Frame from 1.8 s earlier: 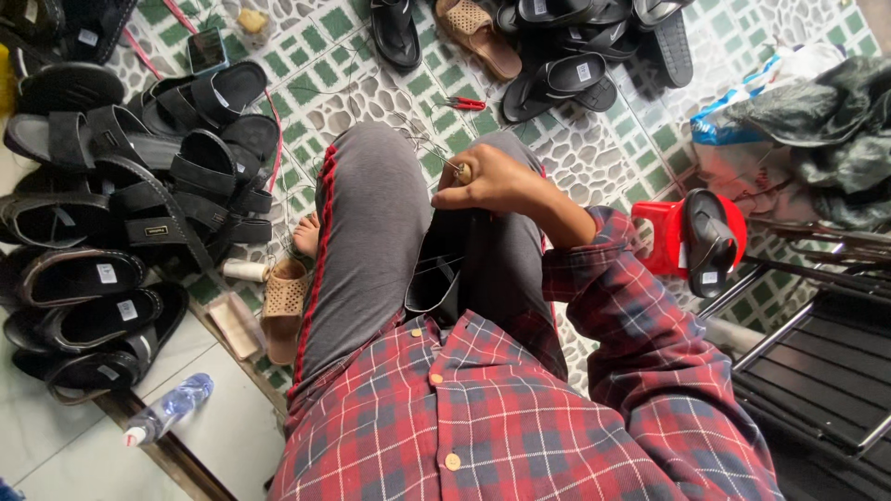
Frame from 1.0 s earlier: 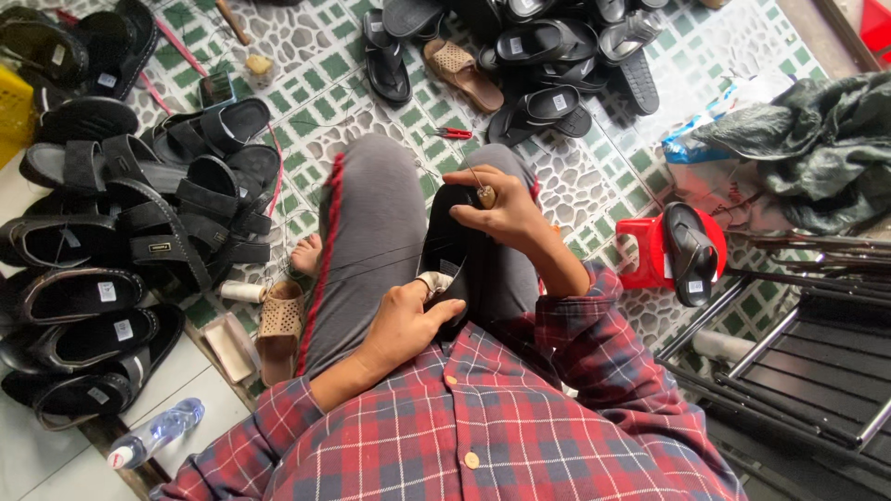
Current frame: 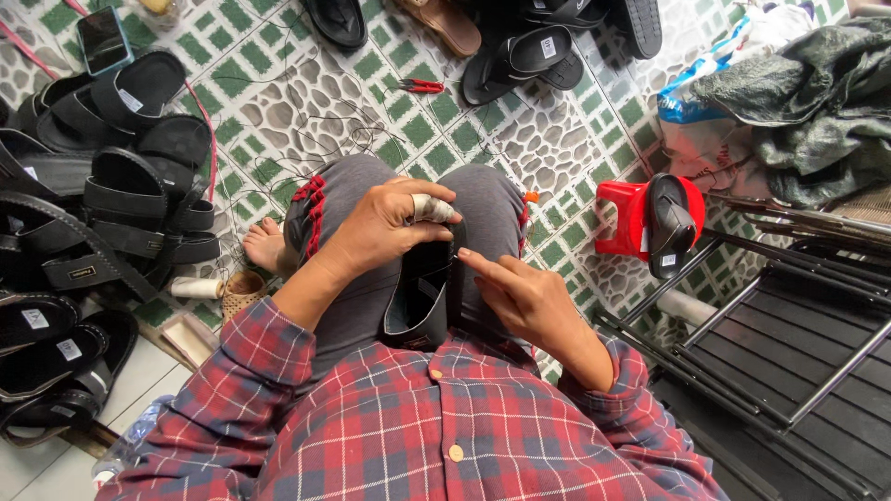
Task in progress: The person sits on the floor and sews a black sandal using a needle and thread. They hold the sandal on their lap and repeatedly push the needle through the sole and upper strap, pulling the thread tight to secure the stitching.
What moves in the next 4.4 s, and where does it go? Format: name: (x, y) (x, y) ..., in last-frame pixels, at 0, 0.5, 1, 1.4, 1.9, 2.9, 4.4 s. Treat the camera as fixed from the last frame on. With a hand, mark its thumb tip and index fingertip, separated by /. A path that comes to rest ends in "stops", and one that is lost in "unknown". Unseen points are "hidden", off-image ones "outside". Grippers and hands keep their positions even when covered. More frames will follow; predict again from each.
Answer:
wooden-handled sewing awl: hidden hidden hidden hidden (461, 257) (453, 255) (497, 298)
black sewing thread: hidden hidden hidden hidden hidden (434, 255) (457, 286)
left hand: (453, 234)/(455, 220) (452, 233)/(453, 220) (457, 232)/(455, 213) (461, 231)/(443, 203) (450, 256)/(418, 249) (430, 268)/(430, 244) (445, 274)/(432, 280)
right hand: (484, 281)/(462, 254) (486, 281)/(461, 257) (490, 276)/(456, 253) (492, 268)/(455, 249) (478, 265)/(456, 248) (481, 266)/(452, 247) (461, 295)/(463, 285)

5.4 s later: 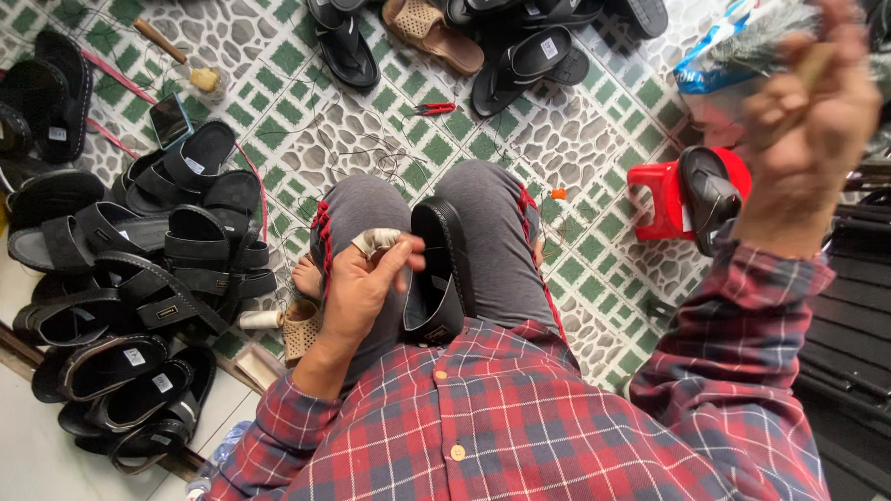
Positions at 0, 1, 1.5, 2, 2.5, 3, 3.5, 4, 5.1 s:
wooden-handled sewing awl: (810, 67) (502, 237) (520, 229) (499, 231) (480, 232) (462, 233) (459, 234) (456, 237) (499, 272)
black sewing thread: (434, 249) (439, 190) (478, 254) (433, 250) (434, 246) (439, 242) (446, 245) (446, 236) (467, 274)
left hand: (411, 246)/(415, 238) (372, 80)/(386, 98) (449, 273)/(458, 265) (173, 266)/(160, 275) (439, 221)/(424, 195) (466, 215)/(430, 205) (443, 253)/(422, 254) (444, 241)/(444, 242) (462, 253)/(454, 264)
right hand: (833, 38)/(817, 25) (472, 249)/(475, 246) (500, 246)/(489, 236) (504, 263)/(488, 233) (490, 257)/(466, 236) (495, 242)/(459, 230) (483, 244)/(457, 229) (488, 247)/(458, 236) (474, 282)/(474, 268)

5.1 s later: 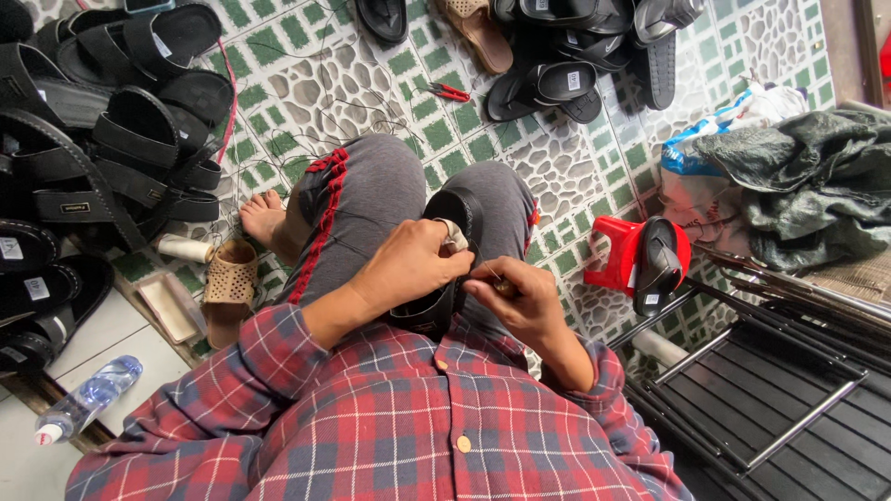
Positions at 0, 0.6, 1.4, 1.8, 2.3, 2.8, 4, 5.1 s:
wooden-handled sewing awl: (500, 284) (733, 206) (509, 245) (513, 248) hidden hidden hidden (499, 282)
black sewing thread: (468, 276) (452, 235) (467, 221) (473, 222) (413, 222) (447, 225) hidden hidden
left hand: (472, 255)/(457, 262) (438, 225)/(436, 231) (447, 120)/(446, 140) (474, 150)/(475, 157) (206, 137)/(192, 135) (465, 207)/(443, 190) (458, 230)/(460, 228) (477, 246)/(460, 257)
right hand: (472, 286)/(475, 272) (744, 166)/(740, 162) (478, 246)/(484, 252) (482, 255)/(487, 259) (496, 259)/(479, 231) (505, 249)/(476, 225) (498, 248)/(471, 230) (475, 275)/(474, 270)

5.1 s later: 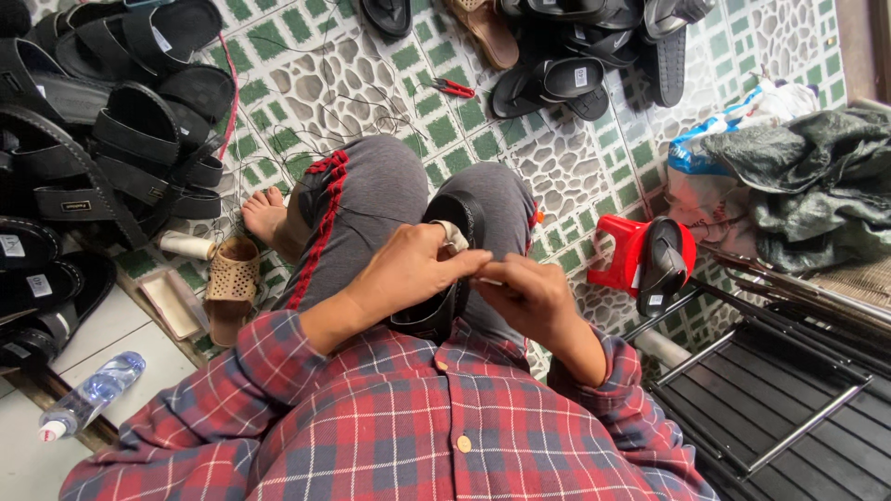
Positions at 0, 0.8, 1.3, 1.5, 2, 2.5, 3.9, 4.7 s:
wooden-handled sewing awl: (501, 287) (472, 256) (497, 240) (508, 233) (510, 227) (502, 241) (530, 288) (493, 272)
black sewing thread: hidden (452, 248) (463, 233) (474, 239) (469, 193) (448, 227) (462, 293) (427, 248)
left hand: (478, 251)/(462, 262) (450, 240)/(448, 254) (444, 236)/(450, 224) (454, 248)/(450, 246) (448, 69)/(454, 87) (372, 166)/(386, 175) (139, 249)/(91, 269) (156, 188)/(138, 173)
right hand: (477, 280)/(476, 274) (490, 273)/(480, 256) (672, 183)/(658, 138) (487, 244)/(496, 233) (477, 239)/(485, 243) (475, 238)/(476, 201) (493, 306)/(495, 302) (506, 303)/(499, 268)

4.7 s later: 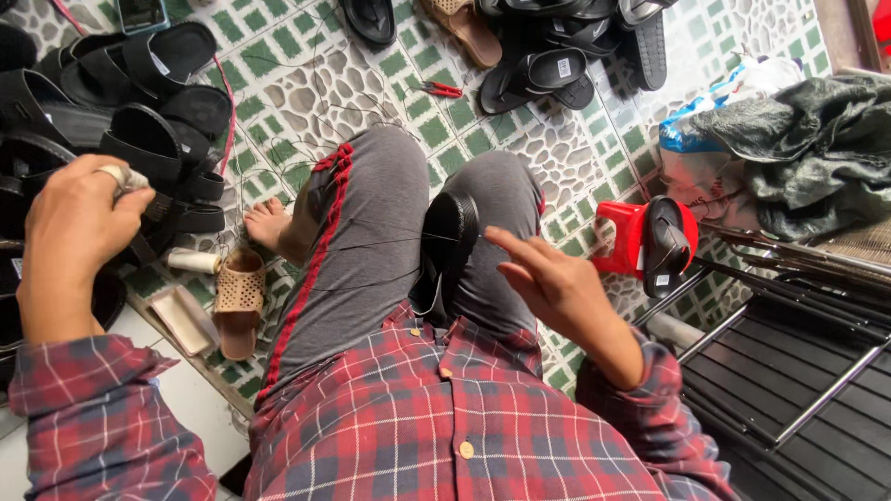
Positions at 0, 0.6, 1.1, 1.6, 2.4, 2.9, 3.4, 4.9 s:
wooden-handled sewing awl: (488, 237) (465, 232) (470, 231) hidden hidden (533, 242) (483, 274) hidden
black sewing thread: (425, 234) (440, 233) (446, 230) hidden hidden (492, 231) (458, 265) (442, 192)
left hand: (158, 188)/(140, 177) (459, 214)/(452, 195) (482, 211)/(448, 189) (463, 214)/(431, 205) (449, 232)/(437, 228) (436, 214)/(439, 206) (464, 239)/(449, 250) (418, 83)/(424, 100)
right hand: (503, 269)/(493, 231) (491, 257)/(468, 230) (509, 254)/(477, 224) (485, 237)/(468, 218) (487, 238)/(465, 218) (534, 267)/(521, 234) (466, 267)/(466, 266) (460, 230)/(471, 238)

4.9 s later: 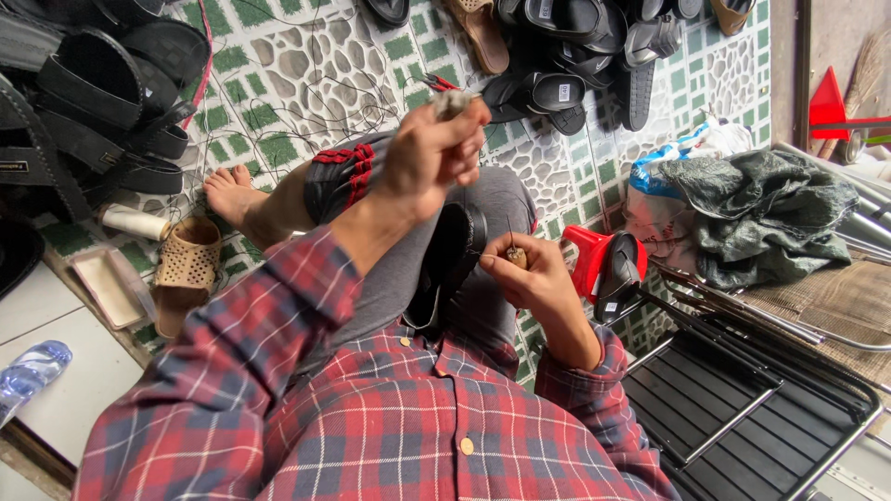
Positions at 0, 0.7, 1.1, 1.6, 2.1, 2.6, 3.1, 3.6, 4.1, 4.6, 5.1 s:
black slide sandal: (450, 269) (450, 269) (450, 269) (449, 271) (453, 268) (453, 266) (456, 263) (458, 264) (455, 262) (460, 263) (465, 256)
wooden-handled sewing awl: hidden hidden hidden hidden hidden hidden (562, 253) (525, 281) (488, 265) (508, 255) (527, 245)
black sewing thread: (476, 223) (454, 236) (434, 230) hidden hidden hidden (512, 245) (484, 273) (467, 250) (509, 239) (487, 228)
left hand: (483, 113)/(481, 129) (274, 122)/(275, 112) (376, 155)/(364, 148) (482, 268)/(477, 210) (469, 260)/(455, 237) (465, 243)/(466, 244) (471, 243)/(474, 219) (475, 261)/(465, 263) (473, 249)/(461, 264) (456, 235)/(456, 226) (464, 193)/(471, 194)
right hand: (482, 260)/(491, 270) (550, 274)/(544, 235) (504, 272)/(487, 244) (524, 276)/(490, 237) (506, 257)/(485, 237) (511, 257)/(489, 238) (573, 276)/(550, 249) (494, 280)/(496, 269) (498, 285)/(497, 272) (854, 172)/(845, 155) (501, 253)/(499, 244)

